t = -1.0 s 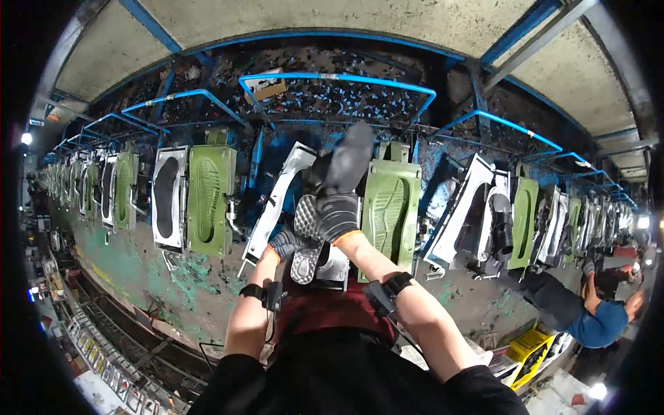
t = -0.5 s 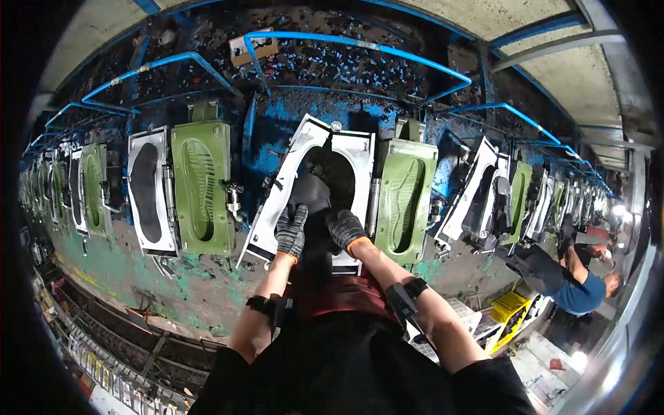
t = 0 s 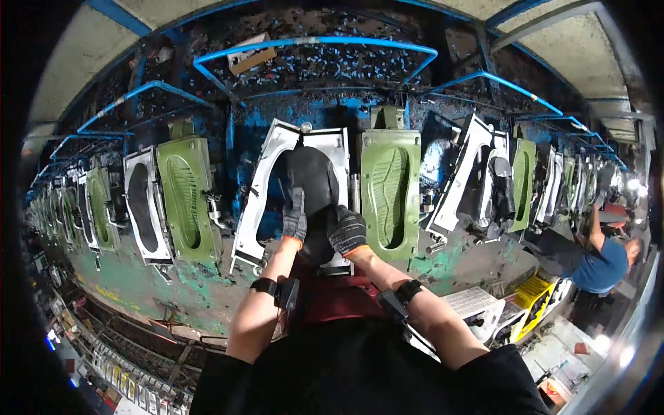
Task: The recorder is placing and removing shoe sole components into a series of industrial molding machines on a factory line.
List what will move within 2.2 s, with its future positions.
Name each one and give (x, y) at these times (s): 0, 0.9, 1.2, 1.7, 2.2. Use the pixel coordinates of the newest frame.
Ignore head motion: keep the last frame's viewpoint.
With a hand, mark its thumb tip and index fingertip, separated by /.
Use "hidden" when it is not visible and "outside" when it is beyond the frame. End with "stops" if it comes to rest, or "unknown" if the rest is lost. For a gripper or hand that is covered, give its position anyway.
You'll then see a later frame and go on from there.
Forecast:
black fabric shoe upper: (313, 202) (333, 194) (328, 196) (315, 198) (320, 197)
white hinged mold frame half: (256, 193) (305, 201) (294, 210) stops
left hand: (303, 197)/(295, 187) (316, 277)/(291, 242) (320, 198)/(306, 175) (357, 209)/(339, 169) (254, 166)/(272, 166)
right hand: (329, 215)/(335, 214) (324, 224)/(313, 192) (309, 275)/(327, 238) (318, 290)/(328, 267) (337, 290)/(329, 274)

